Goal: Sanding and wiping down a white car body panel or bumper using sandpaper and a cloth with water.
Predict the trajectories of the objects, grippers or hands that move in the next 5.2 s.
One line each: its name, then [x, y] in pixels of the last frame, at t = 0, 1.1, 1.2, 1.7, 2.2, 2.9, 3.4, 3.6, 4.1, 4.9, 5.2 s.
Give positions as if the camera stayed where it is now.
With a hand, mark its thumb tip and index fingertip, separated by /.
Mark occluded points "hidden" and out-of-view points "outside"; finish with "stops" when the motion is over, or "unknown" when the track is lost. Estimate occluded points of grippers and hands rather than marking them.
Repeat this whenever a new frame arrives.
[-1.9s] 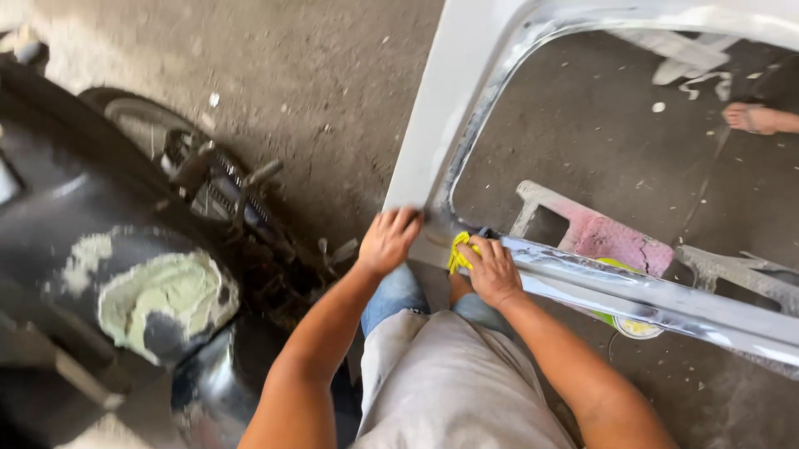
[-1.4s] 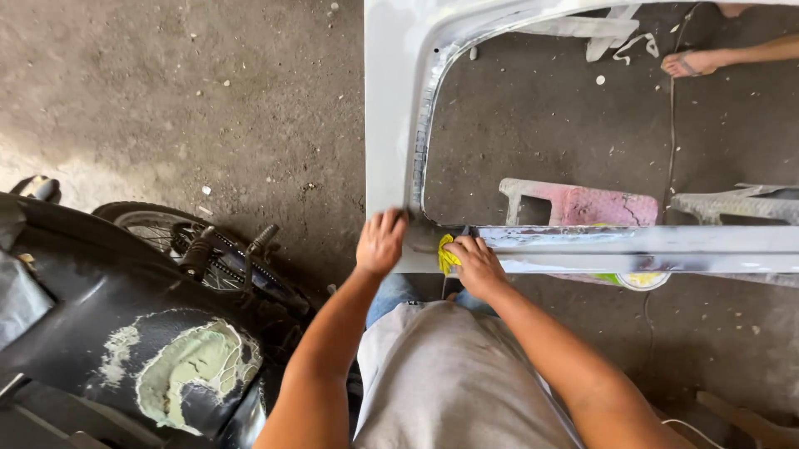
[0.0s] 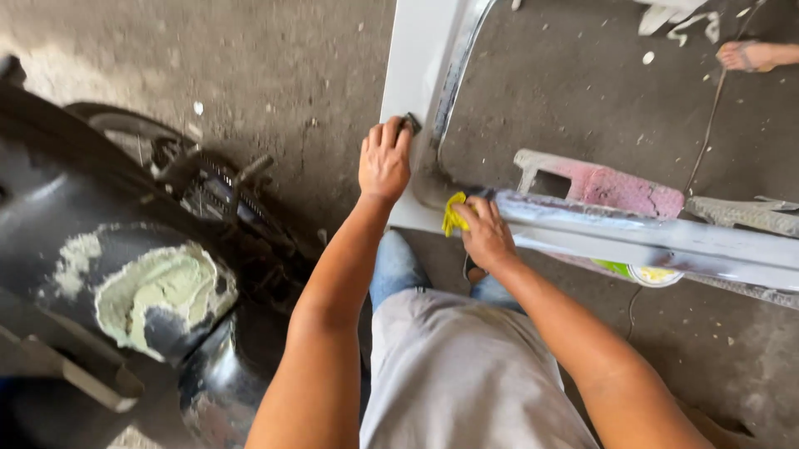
small folded dark sandpaper: [408, 125] [425, 112] [417, 171] [402, 133] [420, 107] [437, 90] [455, 53] [426, 154] [425, 121] [413, 154] [417, 141]
left hand: [400, 153]/[407, 134] [405, 129]/[420, 112] [402, 182]/[420, 168] [388, 148]/[398, 127] [404, 128]/[416, 110] [421, 103]/[436, 87] [436, 78]/[453, 60] [413, 167]/[428, 146] [418, 137]/[425, 120] [417, 161]/[405, 156] [417, 155]/[411, 149]

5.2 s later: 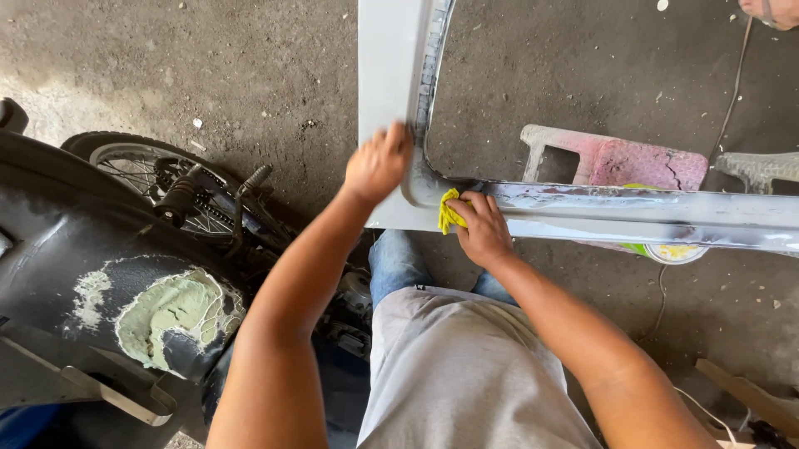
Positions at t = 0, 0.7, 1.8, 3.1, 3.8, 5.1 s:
yellow and gray cloth: [452, 208] [358, 175] [429, 205] [563, 220] [689, 239] outside
small folded dark sandpaper: [406, 131] [323, 199] [394, 200] [526, 229] [606, 241] outside
left hand: [406, 145]/[401, 139] [331, 203]/[321, 194] [397, 215]/[393, 195] [522, 243]/[526, 226] [602, 254]/[607, 238] outside
right hand: [459, 225]/[450, 200] [374, 193]/[352, 178] [428, 228]/[417, 209] [561, 234]/[551, 221] [699, 263]/[695, 247] outside

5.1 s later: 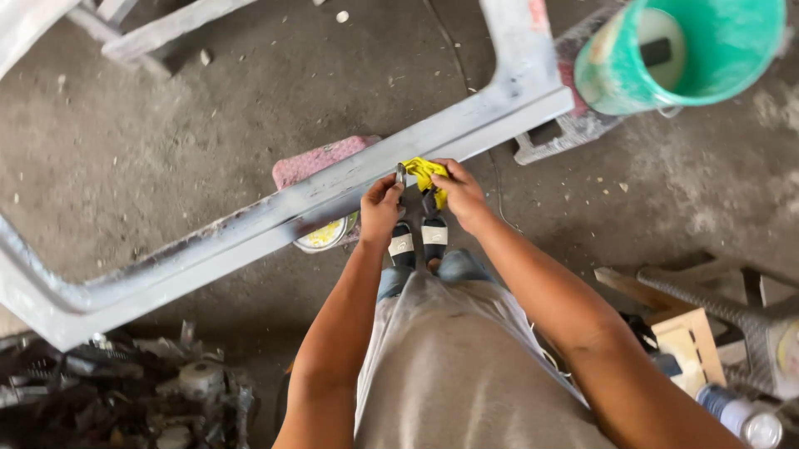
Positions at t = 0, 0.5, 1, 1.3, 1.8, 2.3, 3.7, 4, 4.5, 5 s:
yellow and gray cloth: [427, 178] [564, 162] [751, 140] [774, 137] [762, 119] [735, 76] hidden [676, 81] [712, 93] [752, 113]
small folded dark sandpaper: [401, 176] [548, 153] [735, 134] [757, 127] [752, 115] [750, 71] hidden [667, 52] [713, 54] [786, 60]
left hand: [399, 186]/[399, 179] [538, 171]/[540, 157] [716, 191]/[735, 136] [734, 177]/[756, 130] [737, 157]/[756, 114] [753, 107]/[738, 54] [634, 108]/[618, 104] [667, 85]/[664, 76] [728, 56]/[722, 68] [796, 57]/[783, 72]
right hand: [433, 177]/[429, 166] [558, 167]/[567, 152] [748, 148]/[752, 125] [765, 141]/[771, 121] [751, 129]/[762, 103] [751, 86]/[766, 53] [609, 106]/[609, 109] [678, 60]/[678, 53] [722, 66]/[721, 55] [752, 118]/[768, 62]

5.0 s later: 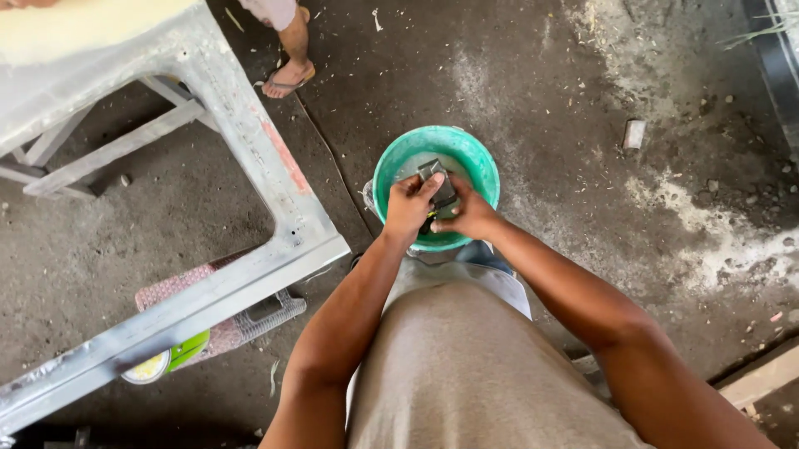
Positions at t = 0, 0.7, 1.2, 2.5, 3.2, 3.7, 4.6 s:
yellow and gray cloth: [434, 218] [458, 180] [461, 189] [454, 180] [465, 172] [463, 169] [445, 175]
small folded dark sandpaper: [436, 181] [421, 203] [443, 179] [439, 181] [442, 173] [432, 177] [420, 170]
left hand: [438, 180]/[440, 188] [431, 200]/[428, 201] [453, 179]/[454, 178] [447, 180]/[451, 177] [452, 175]/[456, 175] [438, 175]/[440, 175] [423, 167]/[426, 169]
right hand: [435, 223]/[439, 178] [463, 178]/[471, 178] [471, 170]/[468, 160] [450, 150]/[454, 164] [460, 151]/[458, 163] [457, 155]/[464, 149] [444, 173]/[441, 167]

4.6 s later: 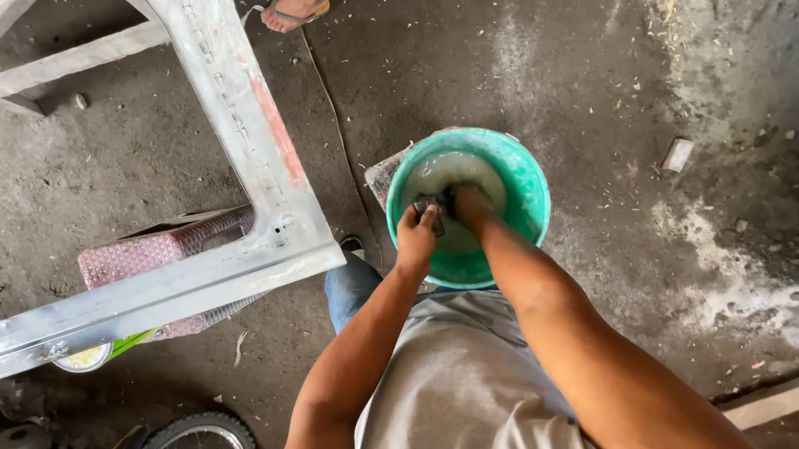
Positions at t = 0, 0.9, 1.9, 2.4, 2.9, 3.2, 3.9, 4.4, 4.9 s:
yellow and gray cloth: [452, 200] [494, 245] [487, 245] [492, 241] [409, 264] [334, 242] [264, 260] [306, 243] [308, 244]
small folded dark sandpaper: [427, 208] [446, 216] [466, 235] [474, 247] [381, 255] [268, 294] [202, 303] [291, 272] [270, 278]
left hand: [430, 205]/[434, 208] [451, 216]/[453, 213] [474, 240]/[455, 217] [481, 250]/[472, 241] [383, 263]/[383, 249] [273, 303]/[259, 290] [209, 310]/[199, 304] [295, 286]/[293, 274] [273, 291]/[268, 280]
right hand: [451, 198]/[448, 189] [526, 229]/[528, 223] [492, 231]/[480, 222] [502, 226]/[497, 215] [406, 256]/[410, 237] [317, 259]/[325, 236] [274, 275]/[255, 261] [315, 254]/[310, 233] [311, 254]/[310, 233]

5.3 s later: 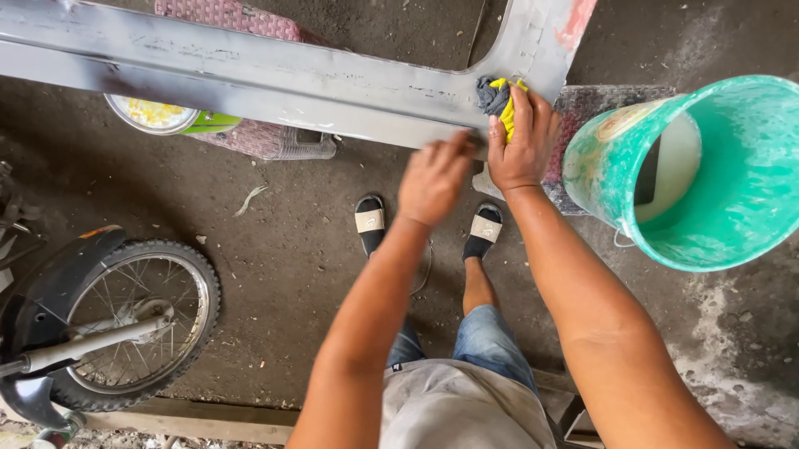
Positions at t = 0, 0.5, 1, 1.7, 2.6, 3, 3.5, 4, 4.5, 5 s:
yellow and gray cloth: [499, 100] [500, 95] [499, 91] [486, 74] [432, 45] [433, 47] stops
small folded dark sandpaper: [471, 140] [447, 127] [410, 119] [226, 71] [250, 73] [331, 85] [343, 88] [318, 79] [299, 89] [310, 103]
left hand: [452, 163]/[462, 144] [433, 154]/[438, 145] [392, 147]/[403, 127] [253, 79]/[241, 60] [281, 92]/[295, 79] [323, 112]/[330, 86] [332, 116]/[339, 102] [312, 109]/[314, 82] [295, 119]/[297, 88] [303, 122]/[310, 104]
right hand: [492, 117]/[515, 85] [493, 113]/[515, 82] [492, 109]/[516, 77] [477, 89]/[506, 61] [417, 66]/[446, 30] [418, 66]/[448, 33] [419, 67]/[448, 34] [417, 70]/[445, 37] stops

